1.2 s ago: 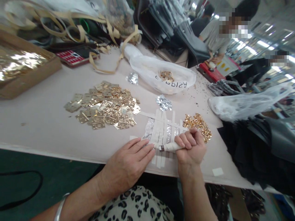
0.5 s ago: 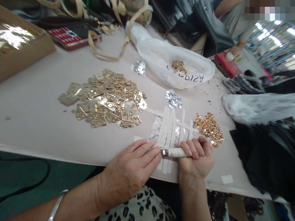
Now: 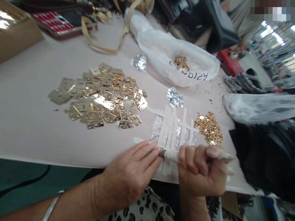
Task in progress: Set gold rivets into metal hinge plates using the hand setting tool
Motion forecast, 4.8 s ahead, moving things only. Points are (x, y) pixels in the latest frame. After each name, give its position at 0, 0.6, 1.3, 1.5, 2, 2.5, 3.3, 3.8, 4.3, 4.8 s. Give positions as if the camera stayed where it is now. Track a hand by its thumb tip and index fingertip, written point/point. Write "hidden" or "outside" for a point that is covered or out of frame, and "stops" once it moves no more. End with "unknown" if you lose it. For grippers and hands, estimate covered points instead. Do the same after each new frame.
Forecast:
white tape-wrapped setting tool: (191, 161) (194, 162) (221, 183) (192, 169) (229, 192) (201, 167) (190, 158) (192, 162) (180, 177) (203, 176)
gold hinge plate: (160, 152) (161, 155) (160, 160) (162, 162) (171, 164) (174, 170) (170, 163) (166, 159) (167, 164) (167, 171)
left hand: (154, 171)/(162, 159) (155, 171)/(162, 160) (151, 171)/(158, 165) (152, 170)/(157, 169) (162, 159)/(158, 162) (158, 173)/(162, 168) (157, 176)/(166, 167) (159, 173)/(166, 165) (155, 177)/(162, 173) (153, 175)/(151, 178)
right hand: (222, 151)/(211, 156) (223, 149)/(211, 156) (220, 156)/(204, 169) (200, 150)/(189, 159) (238, 171)/(224, 181) (227, 150)/(219, 153) (217, 142)/(212, 146) (223, 152)/(218, 156) (175, 159)/(164, 164) (190, 152)/(183, 156)

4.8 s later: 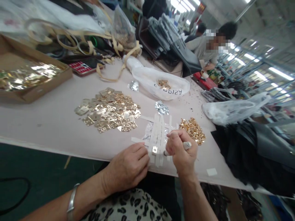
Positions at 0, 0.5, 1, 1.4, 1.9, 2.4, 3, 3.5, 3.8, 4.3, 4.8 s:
white tape-wrapped setting tool: (177, 149) (165, 138) (194, 121) (186, 132) (183, 126) (183, 124) (184, 139) (181, 145) (178, 148) (172, 149) (184, 147)
gold hinge plate: hidden hidden hidden hidden hidden hidden hidden (106, 128) (132, 134) (151, 142) (160, 142)
left hand: (148, 163)/(147, 166) (145, 160)/(147, 165) (115, 137)/(118, 134) unknown
right hand: (168, 135)/(165, 139) (162, 139)/(160, 138) (187, 119)/(185, 119) (184, 131)/(182, 128) (180, 125)/(179, 130) (179, 125)/(179, 127) (179, 137)/(176, 141) (174, 142)/(171, 144) (161, 145)/(159, 146) (157, 146)/(154, 147) (171, 143)/(168, 141)

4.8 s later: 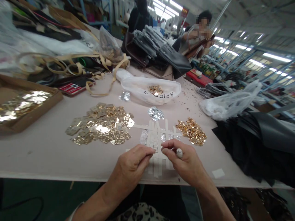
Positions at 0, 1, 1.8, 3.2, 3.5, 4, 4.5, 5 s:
white tape-wrapped setting tool: (179, 153) (167, 115) (159, 146) (167, 147) (165, 147) (165, 146) (158, 146) (163, 146)
gold hinge plate: (154, 152) hidden (149, 154) (150, 155) (150, 154) (150, 153) (150, 154) (148, 153)
small silver washer: hidden (162, 118) (150, 153) hidden hidden hidden hidden hidden
left hand: (149, 155)/(155, 154) (147, 167)/(153, 159) (144, 165)/(152, 157) (144, 166)/(152, 160) (145, 167)/(152, 160) (145, 166)/(152, 159) (147, 168)/(152, 160) (144, 167)/(147, 169)
right hand: (164, 151)/(162, 149) (164, 118)/(164, 121) (157, 155)/(153, 156) (178, 129)/(176, 133) (178, 128)/(175, 131) (180, 129)/(175, 134) (165, 137)/(158, 144) (167, 135)/(162, 141)

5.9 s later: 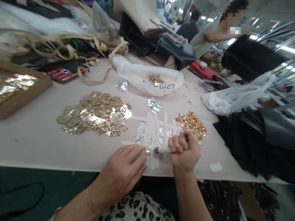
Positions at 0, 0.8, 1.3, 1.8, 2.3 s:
white tape-wrapped setting tool: (176, 147) (167, 148) (151, 149) (161, 148) (155, 147)
left hand: (144, 162)/(148, 159) (145, 167)/(151, 157) (140, 165)/(145, 162) (138, 165)/(139, 169) (121, 152)/(129, 149)
right hand: (192, 130)/(186, 134) (185, 133)/(179, 135) (146, 141)/(142, 144) (159, 131)/(157, 140) (150, 149)/(148, 148)

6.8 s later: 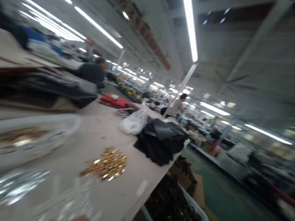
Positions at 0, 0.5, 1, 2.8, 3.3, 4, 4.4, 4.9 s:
small silver washer: hidden hidden hidden hidden hidden (41, 183) (15, 220) outside

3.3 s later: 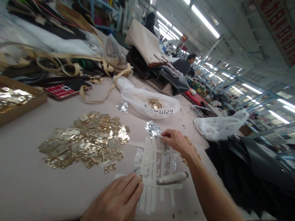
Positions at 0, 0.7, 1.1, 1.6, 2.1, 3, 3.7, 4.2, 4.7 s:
white tape-wrapped setting tool: (173, 178) (173, 178) (173, 178) (173, 178) (173, 178) (171, 172) (165, 173) (166, 178) (170, 177)
small silver washer: hidden (156, 133) (154, 147) (140, 173) (141, 174) hidden hidden hidden hidden
right hand: (164, 138)/(161, 137) (159, 137)/(155, 134) (155, 151)/(153, 146) (146, 180)/(139, 171) (148, 176)/(142, 171) (188, 157)/(185, 170) (171, 154)/(174, 169) (165, 163)/(168, 183) (166, 164)/(169, 182)

